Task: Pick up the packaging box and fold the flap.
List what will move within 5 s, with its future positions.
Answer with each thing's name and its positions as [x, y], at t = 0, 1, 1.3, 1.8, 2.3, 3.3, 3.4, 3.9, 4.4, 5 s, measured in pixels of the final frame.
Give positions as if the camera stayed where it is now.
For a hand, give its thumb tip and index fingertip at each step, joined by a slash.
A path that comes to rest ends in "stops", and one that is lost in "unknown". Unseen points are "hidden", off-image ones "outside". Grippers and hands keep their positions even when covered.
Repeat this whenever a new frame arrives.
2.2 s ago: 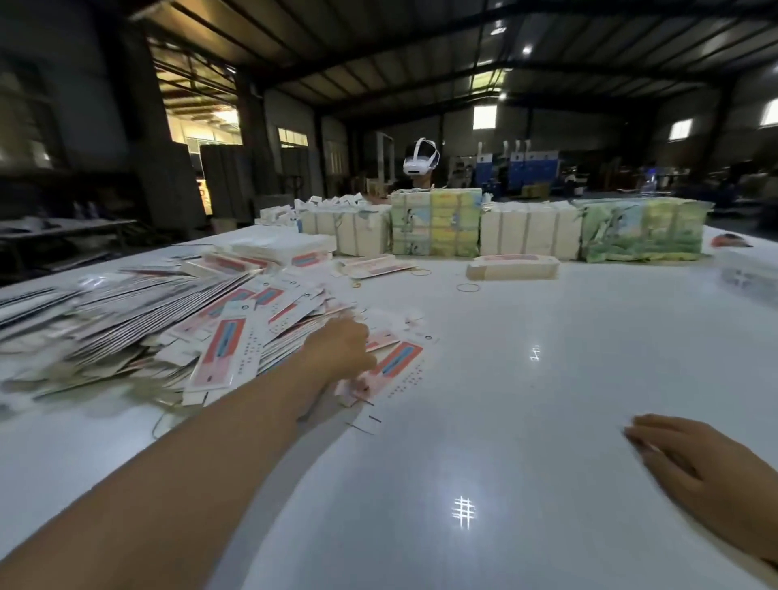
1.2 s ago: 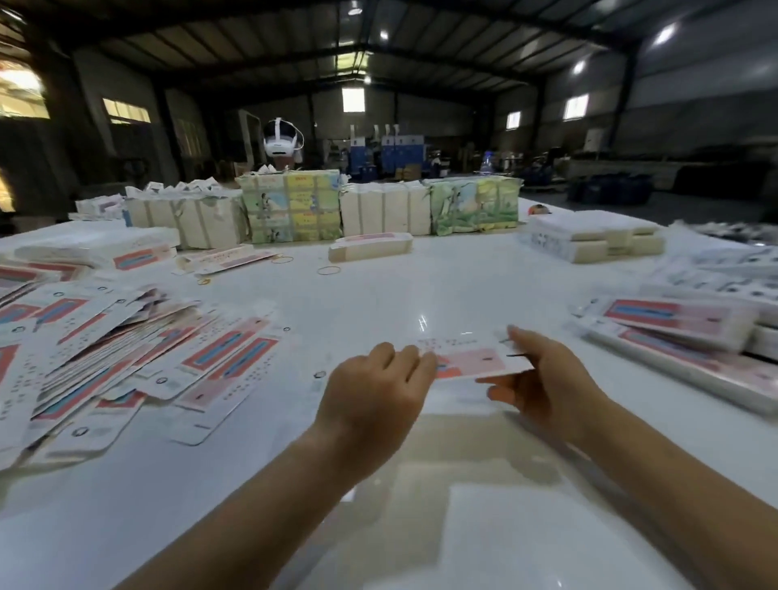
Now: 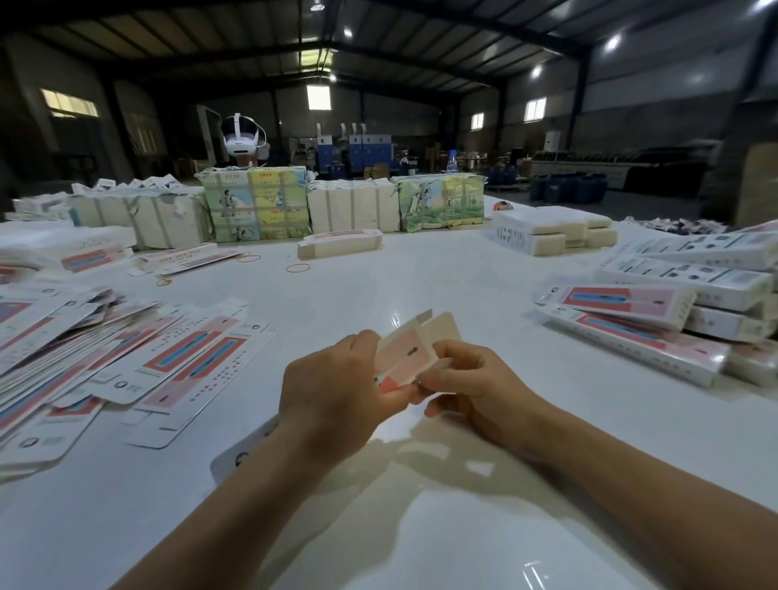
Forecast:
pink and white packaging box: [359, 392] [363, 389] [361, 393] [364, 393] [334, 405] [324, 404] [324, 407] [321, 410] [313, 418] [307, 416]
left hand: [423, 380]/[376, 349] [413, 401]/[374, 363] [417, 404]/[377, 363] [421, 396]/[377, 361] [429, 376]/[376, 351] [428, 376]/[384, 334] [427, 362]/[383, 335] [412, 368]/[371, 334] [400, 392]/[364, 344] [394, 423]/[366, 369]
right hand: [418, 383]/[412, 376] [430, 356]/[438, 310] [433, 368]/[421, 354] [427, 355]/[473, 291] [415, 357]/[405, 315] [435, 354]/[413, 319] [425, 367]/[401, 335] [408, 369]/[405, 320] [399, 371]/[401, 317] [387, 391]/[398, 313]

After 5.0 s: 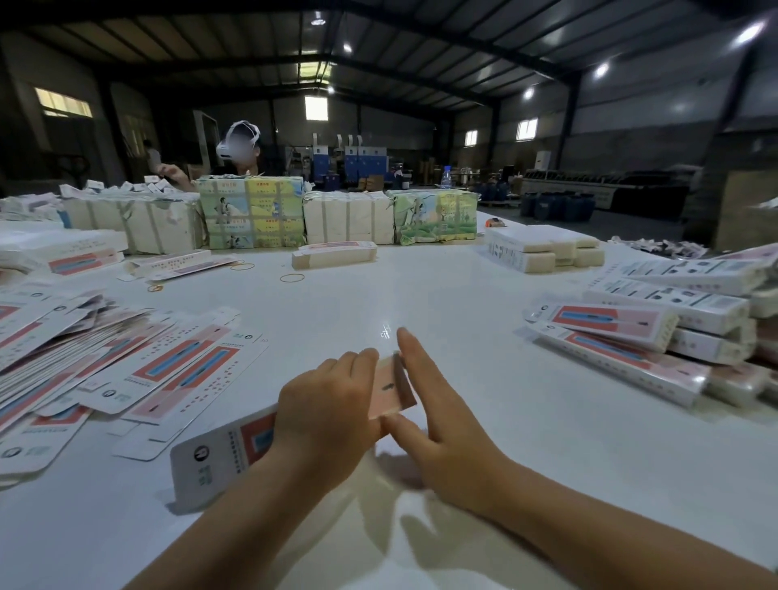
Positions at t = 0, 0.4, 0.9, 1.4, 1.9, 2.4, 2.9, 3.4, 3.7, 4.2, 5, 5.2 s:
pink and white packaging box: [298, 428] [275, 433] [472, 255] [684, 259] [502, 320] stops
pink and white packaging box: [158, 362] [158, 362] [158, 362] [158, 362] [158, 362] [158, 362] [176, 351] [189, 317] [353, 366] [337, 399] [332, 393] [325, 397]
left hand: [387, 438]/[361, 383] [397, 436]/[372, 374] [357, 425]/[353, 402] [364, 421]/[362, 411] [377, 405]/[375, 389] [347, 388]/[346, 379] [183, 374]/[169, 363] [195, 317]/[199, 316] [339, 382]/[354, 351] [391, 412]/[352, 338] [391, 416]/[360, 345] [384, 415]/[359, 362]
right hand: [381, 406]/[395, 329] [379, 435]/[365, 357] [540, 267]/[531, 246] [733, 269]/[726, 252] [465, 305]/[448, 292] [393, 393]/[374, 378] [391, 401]/[377, 391] [386, 396]/[372, 386] [460, 317]/[431, 341] [441, 342]/[442, 306] [406, 383]/[391, 371] [396, 384]/[387, 363]

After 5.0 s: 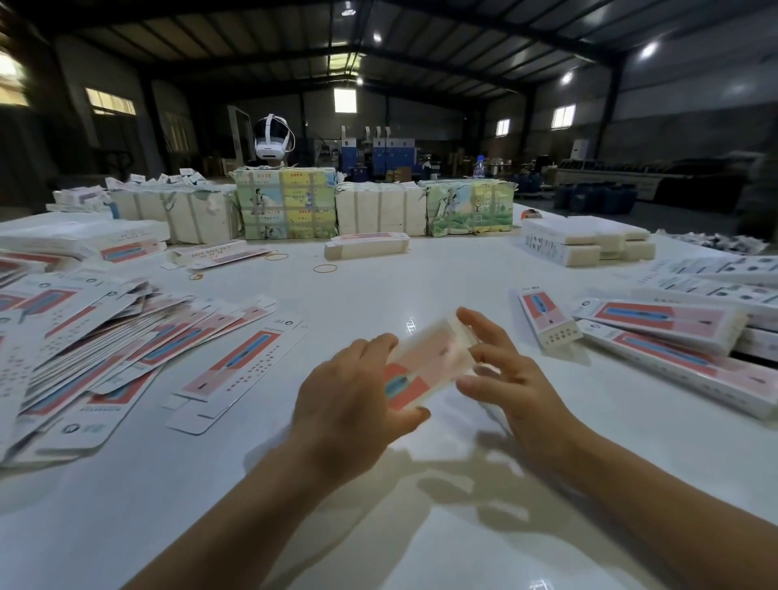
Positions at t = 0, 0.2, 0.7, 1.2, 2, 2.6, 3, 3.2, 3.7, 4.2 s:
pink and white packaging box: [377, 387] [370, 390] [364, 384] [357, 401] [369, 395] [358, 403] [353, 395] [359, 392] [357, 396] [350, 404]
left hand: [434, 413]/[402, 337] [427, 411]/[401, 355] [419, 399]/[387, 346] [425, 418]/[396, 360] [439, 396]/[401, 338] [429, 429]/[394, 364] [421, 422]/[390, 356] [423, 418]/[391, 354] [424, 404]/[392, 348] [419, 401]/[382, 350]
right hand: [452, 379]/[436, 366] [441, 380]/[431, 357] [455, 361]/[443, 340] [435, 386]/[449, 318] [432, 364]/[490, 295] [447, 369]/[441, 325] [456, 347]/[442, 334] [464, 342]/[447, 332] [459, 362]/[433, 325] [426, 391]/[427, 325]

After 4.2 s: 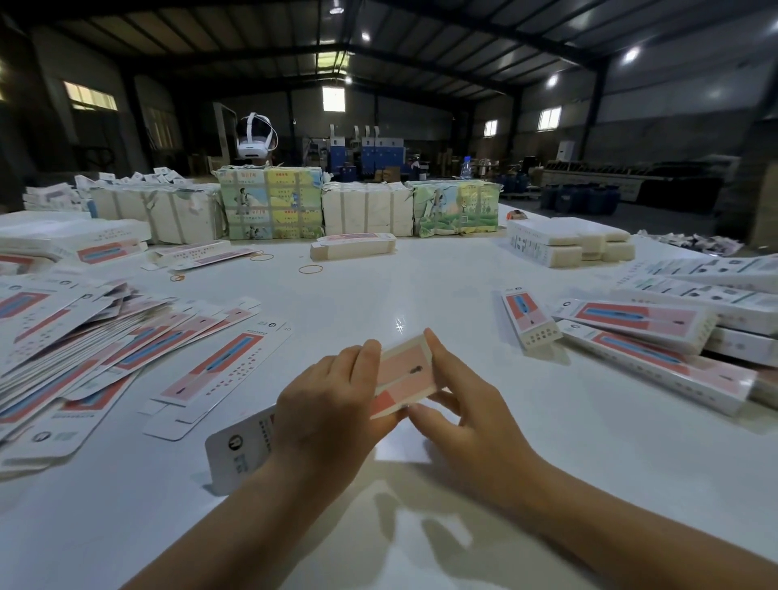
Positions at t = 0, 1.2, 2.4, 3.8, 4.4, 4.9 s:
pink and white packaging box: [331, 408] outside hidden hidden hidden hidden
pink and white packaging box: [216, 370] hidden [211, 372] [294, 388] [319, 402] [301, 393]
left hand: [400, 403]/[364, 352] [392, 408]/[380, 383] [242, 361]/[198, 362] [389, 394]/[338, 319] [365, 439]/[353, 384] [361, 435]/[323, 374]
right hand: [406, 393]/[407, 327] outside [430, 394]/[413, 378] [403, 374]/[393, 337] [414, 399]/[414, 388] [429, 367]/[423, 346]

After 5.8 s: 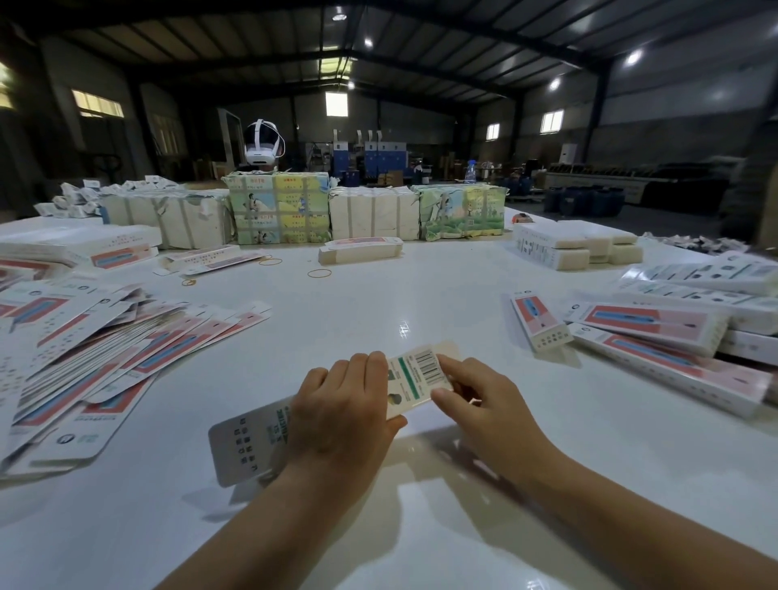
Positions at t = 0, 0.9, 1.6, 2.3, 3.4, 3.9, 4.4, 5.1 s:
pink and white packaging box: [334, 411] [330, 403] [345, 392] [336, 399] [348, 395] outside [708, 278] [708, 278]
left hand: [390, 443]/[363, 379] [392, 430]/[367, 369] [392, 417]/[373, 361] [391, 422]/[368, 361] [393, 433]/[380, 370] unknown
right hand: [432, 380]/[417, 358] [427, 370]/[406, 366] [447, 353]/[428, 349] [429, 395]/[405, 372] [410, 426]/[398, 352] outside [613, 231]/[601, 218] [439, 400]/[427, 378]

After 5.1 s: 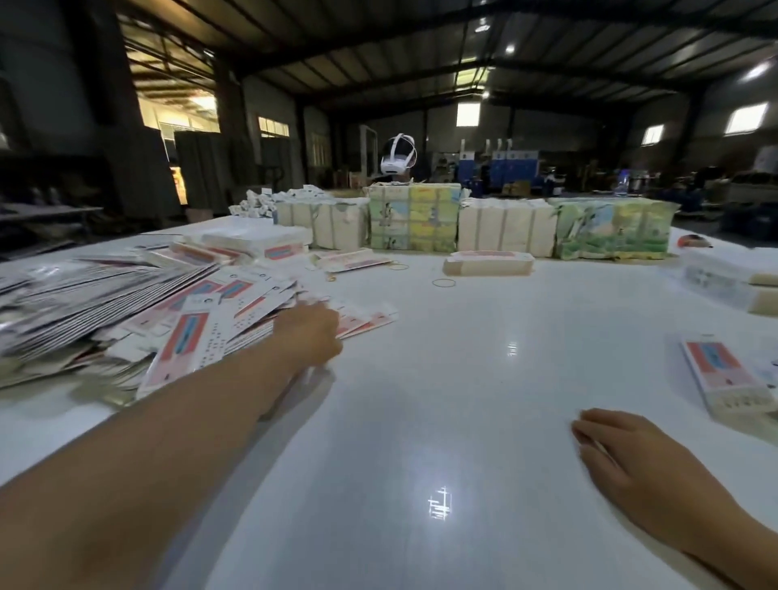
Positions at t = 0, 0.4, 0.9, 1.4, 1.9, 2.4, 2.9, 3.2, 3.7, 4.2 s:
pink and white packaging box: [319, 331] [316, 334] [515, 354] [540, 416] [541, 424] [562, 420] [560, 417] [556, 427] [569, 428] [559, 433]
left hand: [332, 339]/[327, 333] [305, 344]/[309, 350] [461, 373]/[471, 366] [568, 468]/[541, 363] [560, 460]/[517, 362] [574, 453]/[533, 368] [569, 454]/[524, 382] [552, 472]/[514, 394] [572, 463]/[523, 394] [590, 471]/[544, 389]
right hand: [578, 442]/[563, 415] [582, 450]/[567, 424] [632, 351]/[602, 388] [597, 407]/[583, 409] [580, 411]/[572, 390] [587, 417]/[588, 409] [610, 400]/[599, 383] [604, 406]/[633, 351] [613, 394]/[636, 351] [601, 407]/[606, 361]

